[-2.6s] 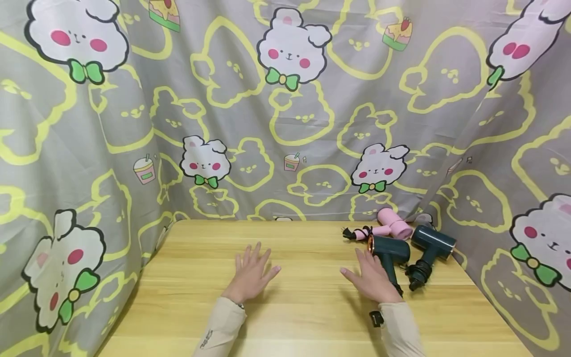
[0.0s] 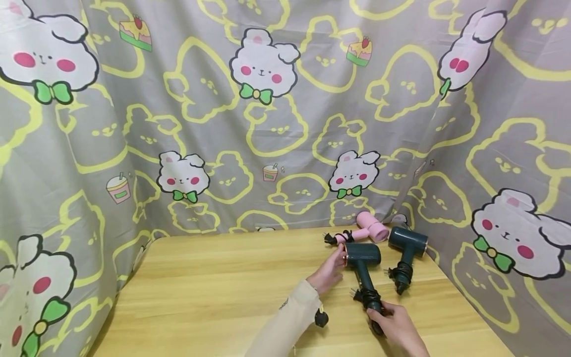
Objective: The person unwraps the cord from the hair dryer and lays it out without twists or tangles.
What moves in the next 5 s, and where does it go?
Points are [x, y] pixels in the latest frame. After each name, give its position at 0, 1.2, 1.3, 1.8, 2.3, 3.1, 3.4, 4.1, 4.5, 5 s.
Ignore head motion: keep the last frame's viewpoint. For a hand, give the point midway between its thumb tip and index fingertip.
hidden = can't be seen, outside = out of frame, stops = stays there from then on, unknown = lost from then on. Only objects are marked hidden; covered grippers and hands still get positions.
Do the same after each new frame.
dark green hair dryer with black cord: [361, 267] [355, 270] [351, 270] [327, 260] [301, 250] [265, 246] [255, 257] [250, 265] stops
left hand: [345, 252] [338, 249] [334, 250] [303, 246] [273, 241] [241, 251] [236, 255] [238, 263] [239, 266] [240, 270]
right hand: [374, 309] [399, 298] [395, 295] [371, 274] [344, 256] [308, 243] [299, 247] [292, 252] stops

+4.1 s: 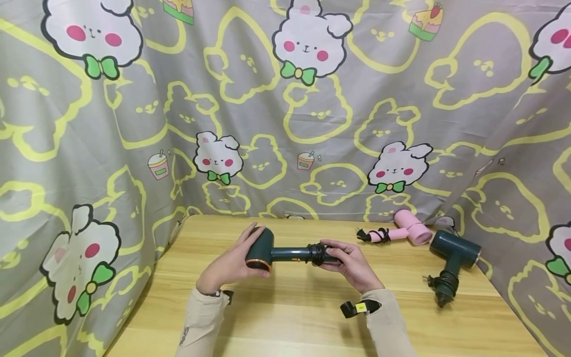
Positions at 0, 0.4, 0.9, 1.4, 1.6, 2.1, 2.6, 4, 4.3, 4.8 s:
dark green hair dryer with black cord: [279, 255] [278, 257] [277, 259] [278, 261] [278, 262] [279, 264] [278, 261] [267, 253] [268, 254] [272, 256]
left hand: [268, 252] [269, 255] [270, 259] [270, 261] [269, 262] [271, 264] [269, 262] [256, 254] [255, 254] [260, 256]
right hand: [324, 247] [321, 248] [323, 249] [324, 248] [326, 243] [339, 244] [334, 244] [304, 285] [307, 285] [325, 272]

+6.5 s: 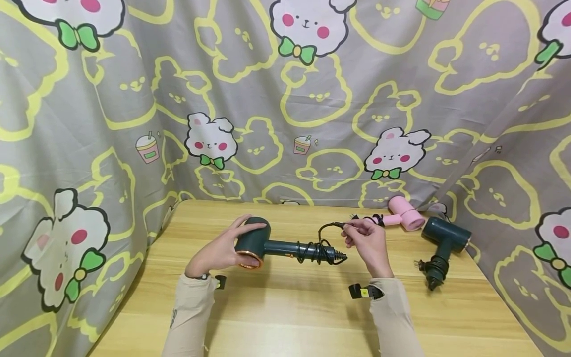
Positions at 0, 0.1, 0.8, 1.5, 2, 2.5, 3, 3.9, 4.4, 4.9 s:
right hand: [346, 226] [346, 225] [340, 226] [332, 235] [328, 245] [325, 253] [329, 260] [348, 254] [356, 236] [364, 221]

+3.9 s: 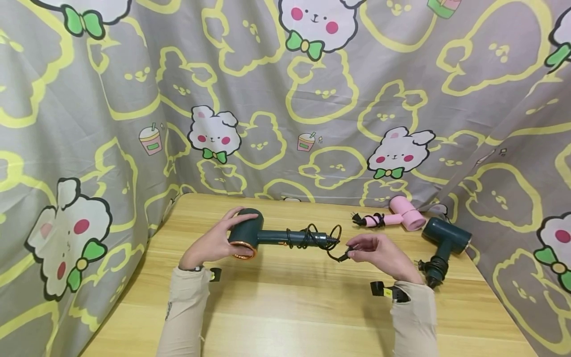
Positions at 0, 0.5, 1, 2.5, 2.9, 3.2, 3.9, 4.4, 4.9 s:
right hand: [350, 252] [358, 234] [367, 220] [366, 220] [357, 230] [349, 238] [337, 250] stops

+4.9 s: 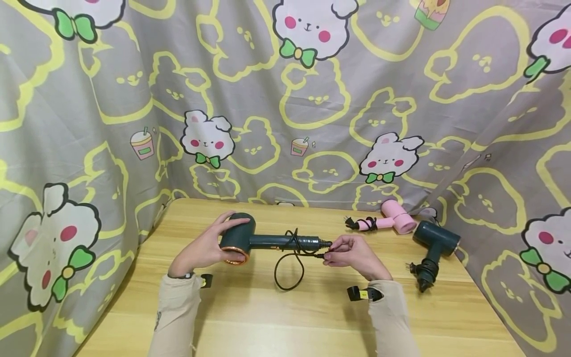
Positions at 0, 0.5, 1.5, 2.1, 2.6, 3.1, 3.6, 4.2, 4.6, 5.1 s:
right hand: [329, 256] [327, 249] [333, 233] [335, 229] [334, 234] [337, 243] [339, 251] [340, 253] [340, 250] [332, 251]

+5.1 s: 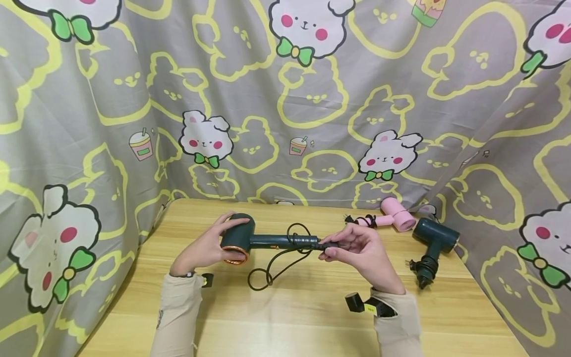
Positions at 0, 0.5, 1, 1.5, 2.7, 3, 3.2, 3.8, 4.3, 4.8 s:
right hand: [331, 249] [326, 250] [327, 255] [325, 261] [330, 242] [332, 235] [334, 231] [337, 225] [340, 222] [342, 224]

